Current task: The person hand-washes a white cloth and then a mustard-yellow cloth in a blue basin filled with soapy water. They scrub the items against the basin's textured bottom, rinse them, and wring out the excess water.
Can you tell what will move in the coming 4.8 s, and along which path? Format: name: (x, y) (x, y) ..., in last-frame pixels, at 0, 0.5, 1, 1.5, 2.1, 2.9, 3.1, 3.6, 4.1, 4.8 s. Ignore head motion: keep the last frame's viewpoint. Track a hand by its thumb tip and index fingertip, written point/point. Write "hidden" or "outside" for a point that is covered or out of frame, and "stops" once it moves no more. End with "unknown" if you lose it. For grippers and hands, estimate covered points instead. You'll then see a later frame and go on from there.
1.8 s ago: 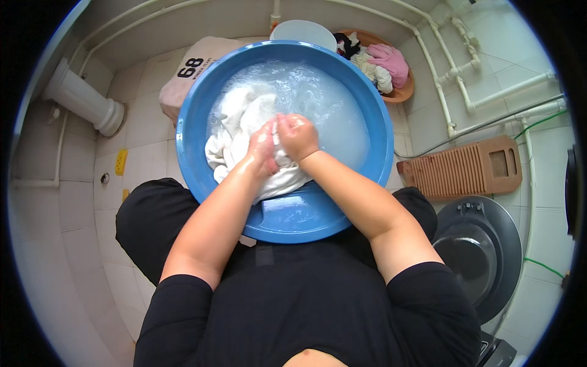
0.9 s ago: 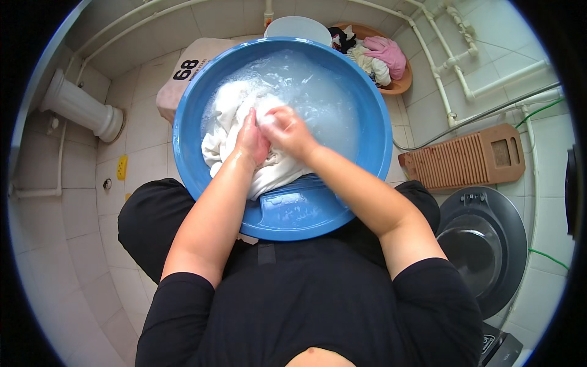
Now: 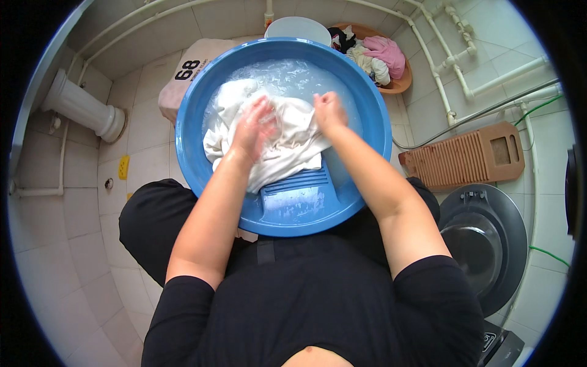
white cloth: (268, 136) (267, 117) (274, 103) (271, 105) (256, 39) (284, 114) (282, 125) (284, 138) (283, 142) (269, 139)
left hand: (261, 103)/(267, 98) (251, 118)/(247, 112) (261, 148)/(250, 121) (275, 153)/(256, 112) (278, 111)/(254, 82) (260, 105)/(285, 90) (258, 112)/(278, 100) (264, 118)/(286, 119) (261, 124)/(285, 119) (249, 120)/(270, 114)
right hand: (316, 99)/(319, 102) (271, 152)/(268, 126) (307, 113)/(313, 107) (312, 112)/(310, 104) outside (333, 94)/(291, 100) (331, 91)/(294, 92) (310, 121)/(292, 118) (316, 117)/(290, 113) (305, 128)/(305, 120)

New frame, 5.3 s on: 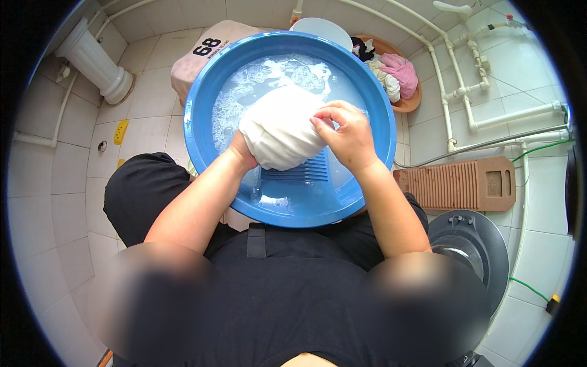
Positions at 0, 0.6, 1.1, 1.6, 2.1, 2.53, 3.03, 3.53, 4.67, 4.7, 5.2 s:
white cloth: (283, 127) (278, 124) (279, 125) (281, 126) (279, 132) (356, 85) (369, 51) stops
mustard-yellow cloth: (120, 163) (120, 163) (120, 163) (120, 163) (120, 163) (120, 163) (120, 163) (120, 163) (120, 163) (83, 233) (57, 263)
left hand: (265, 109)/(285, 107) (259, 105)/(282, 103) (262, 105)/(283, 103) (265, 113)/(283, 106) (272, 109)/(294, 111) (280, 114)/(295, 109) (281, 121)/(288, 118) (194, 46)/(207, 38) (148, 205)/(154, 206) (146, 206)/(153, 206) (105, 210)/(110, 208)
right hand: (316, 123)/(317, 118) (356, 127)/(355, 125) (409, 124)/(421, 116) (323, 107)/(307, 104) (319, 126)/(308, 119) (416, 102)/(392, 85) (373, 95)/(368, 91) (300, 117)/(291, 112) (246, 84)/(240, 85) (248, 84)/(241, 84) (278, 95)/(270, 93)

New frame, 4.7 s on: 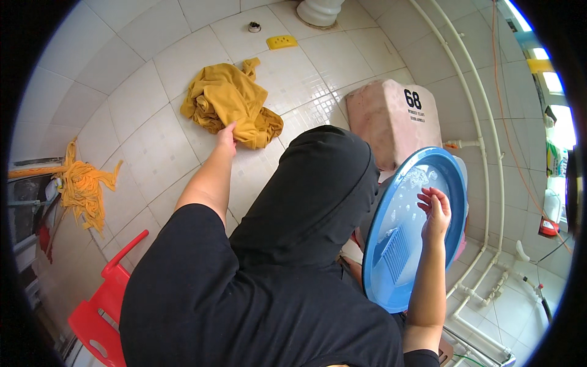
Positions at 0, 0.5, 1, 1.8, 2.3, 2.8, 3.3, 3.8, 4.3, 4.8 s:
mustard-yellow cloth: (229, 105) (230, 106) (453, 15) (455, 303) (454, 266) (442, 224) (435, 213) (428, 219) (434, 245) (426, 236)
left hand: (235, 120)/(234, 124) (210, 79)/(212, 82) unknown
right hand: (434, 195)/(431, 188) (433, 218)/(430, 210) (428, 257)/(428, 250) (436, 281)/(439, 274) (405, 256)/(424, 246) (413, 230)/(424, 224) (407, 232)/(412, 227) (404, 237)/(404, 237) (412, 261)/(416, 261) (411, 202)/(414, 194)

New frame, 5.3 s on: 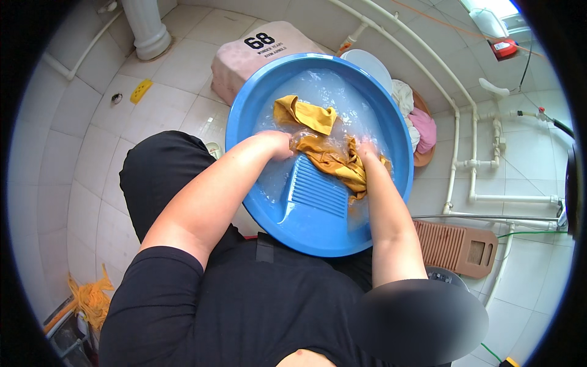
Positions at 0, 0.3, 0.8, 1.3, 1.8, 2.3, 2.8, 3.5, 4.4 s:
mustard-yellow cloth: (326, 151) (326, 154) (337, 154) (325, 158) (322, 160) (343, 155) (328, 157) (344, 161) (342, 156)
left hand: (292, 155)/(288, 142) (283, 148)/(280, 139) (290, 117)/(292, 114) (322, 187)/(304, 190) (301, 107)/(292, 111) (290, 111)/(305, 113) (287, 109)/(288, 115) (288, 107)/(291, 118) (289, 99)/(304, 112)
right hand: (349, 137)/(361, 135) (348, 148)/(354, 144) (371, 156)/(380, 163) (322, 132)/(332, 121) (311, 127)/(310, 125) (299, 115)/(304, 121) (308, 118)/(320, 116) (290, 130)/(291, 133) (281, 139)/(289, 131)

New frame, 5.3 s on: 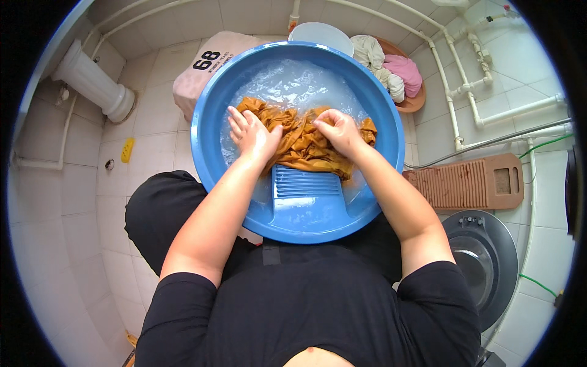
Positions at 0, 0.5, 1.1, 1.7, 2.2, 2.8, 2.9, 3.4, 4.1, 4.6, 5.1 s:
mustard-yellow cloth: (305, 139) (309, 138) (301, 136) (303, 143) (295, 150) (303, 132) (302, 131) (302, 149) (293, 147) (297, 154) (299, 149)
left hand: (277, 127)/(242, 111) (291, 153)/(289, 137) (243, 117)/(245, 112) (280, 129)/(280, 134) (308, 178)/(305, 179) (254, 100)/(260, 98) (251, 102)/(258, 98) (276, 132)/(274, 128) (270, 104)/(284, 109) (285, 118)/(303, 119) (263, 105)/(282, 105)
right hand: (316, 124)/(318, 121) (352, 135)/(349, 130) (339, 144)/(346, 135) (327, 138)/(331, 141) (323, 135)/(334, 120) (373, 77)/(371, 69) (376, 88)/(375, 79) (344, 118)/(343, 116) (300, 113)/(293, 107) (292, 103)/(293, 116) (328, 97)/(339, 93)

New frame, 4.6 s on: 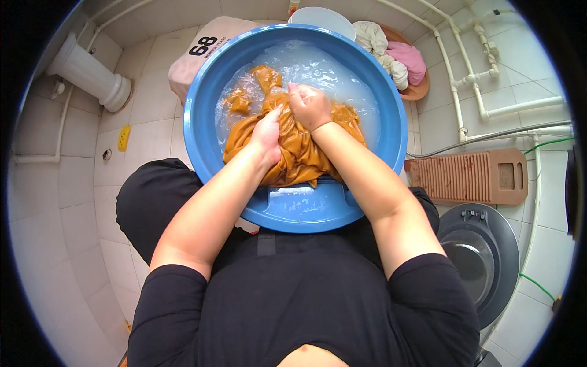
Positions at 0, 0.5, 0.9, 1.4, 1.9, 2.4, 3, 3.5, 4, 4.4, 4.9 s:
left hand: (281, 102)/(300, 103) (257, 89)/(278, 89) (239, 93)/(254, 90) (332, 169)/(339, 154) (268, 106)/(275, 109) (257, 86)/(275, 89) (249, 106)/(266, 105) (252, 94)/(242, 95) (250, 89)/(269, 93) (251, 98)/(270, 99) (241, 93)/(246, 92)
right hand: (287, 86)/(289, 99) (326, 80)/(338, 77) (346, 138)/(347, 143) (301, 94)/(313, 100) (331, 87)/(338, 86) (278, 100)/(274, 93) (250, 122)/(259, 121) (305, 108)/(313, 94) (240, 153)/(243, 135) (248, 119)/(255, 111) (302, 99)/(312, 100)

